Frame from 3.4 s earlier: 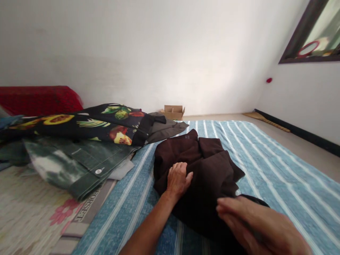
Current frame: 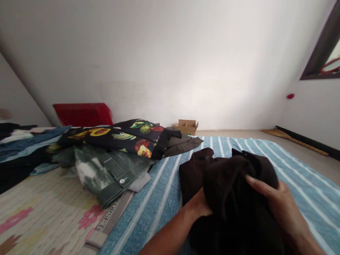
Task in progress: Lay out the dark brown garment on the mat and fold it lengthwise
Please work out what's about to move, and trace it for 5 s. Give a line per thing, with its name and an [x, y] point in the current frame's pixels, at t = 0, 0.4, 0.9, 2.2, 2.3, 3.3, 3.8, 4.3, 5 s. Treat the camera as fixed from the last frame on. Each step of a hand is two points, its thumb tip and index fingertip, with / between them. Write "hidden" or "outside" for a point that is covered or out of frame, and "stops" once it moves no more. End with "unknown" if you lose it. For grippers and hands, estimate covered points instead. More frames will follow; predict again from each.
dark brown jacket: [231, 198] [213, 191] [210, 191] stops
left hand: [224, 195]/[225, 190] [180, 153]/[179, 153] [168, 139]/[171, 138] [164, 147]/[165, 143] [163, 147]/[164, 143] [163, 147]/[166, 142] [164, 146]/[166, 143] [164, 146]/[166, 141] [177, 154]/[178, 156]
right hand: [244, 178]/[239, 172] [215, 179]/[216, 180] [210, 156]/[217, 158] [165, 139]/[164, 140] [165, 139]/[165, 141] [170, 139]/[169, 141] [171, 140]/[169, 142] [175, 135]/[174, 137] [215, 188]/[217, 199]

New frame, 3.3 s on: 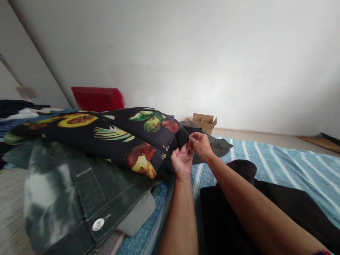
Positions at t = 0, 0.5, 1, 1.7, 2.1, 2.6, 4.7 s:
dark brown jacket: [239, 223] [239, 223] [239, 223] [239, 223] [239, 223] [242, 235] [251, 252]
left hand: [178, 149]/[183, 143] [180, 148]/[184, 144] [180, 148]/[184, 141] [203, 168]/[205, 171] [226, 188]/[223, 185] [260, 203]/[259, 199] unknown
right hand: [190, 138]/[188, 141] [190, 141]/[188, 143] [200, 134]/[198, 136] unknown

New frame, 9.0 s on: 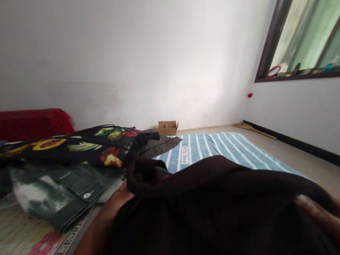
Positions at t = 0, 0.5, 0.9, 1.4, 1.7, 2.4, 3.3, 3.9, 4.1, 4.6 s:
dark brown jacket: [212, 209] [203, 175] [195, 168] [197, 167] [199, 165] [204, 169] [209, 161] [204, 161] [205, 163] [208, 156]
left hand: [145, 181]/[144, 174] [160, 126]/[155, 125] [173, 143]/[172, 144] [185, 174]/[185, 174] [188, 177]/[188, 172] [193, 177]/[191, 177] [212, 165]/[208, 164] [205, 206]/[199, 181] [202, 204]/[202, 189] [144, 149]/[141, 147]

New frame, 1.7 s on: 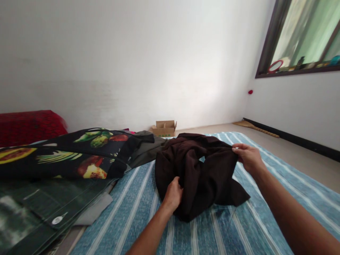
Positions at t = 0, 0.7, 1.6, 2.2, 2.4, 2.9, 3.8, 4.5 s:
dark brown jacket: [198, 174] [203, 178] [209, 169] [203, 170] [204, 171] [208, 164] [210, 167] [198, 194]
left hand: [185, 188]/[185, 182] [191, 188]/[189, 188] [213, 177]/[209, 175] [205, 228]/[198, 192] [202, 223]/[202, 203] [132, 157]/[129, 154] [183, 162]/[180, 161] [156, 196]/[157, 190]
right hand: [232, 149]/[231, 147] [226, 170]/[222, 160] [240, 130]/[240, 124] [219, 204]/[212, 179] [228, 219]/[209, 191] [241, 180]/[230, 172] [245, 176]/[237, 169] [259, 223]/[235, 222]

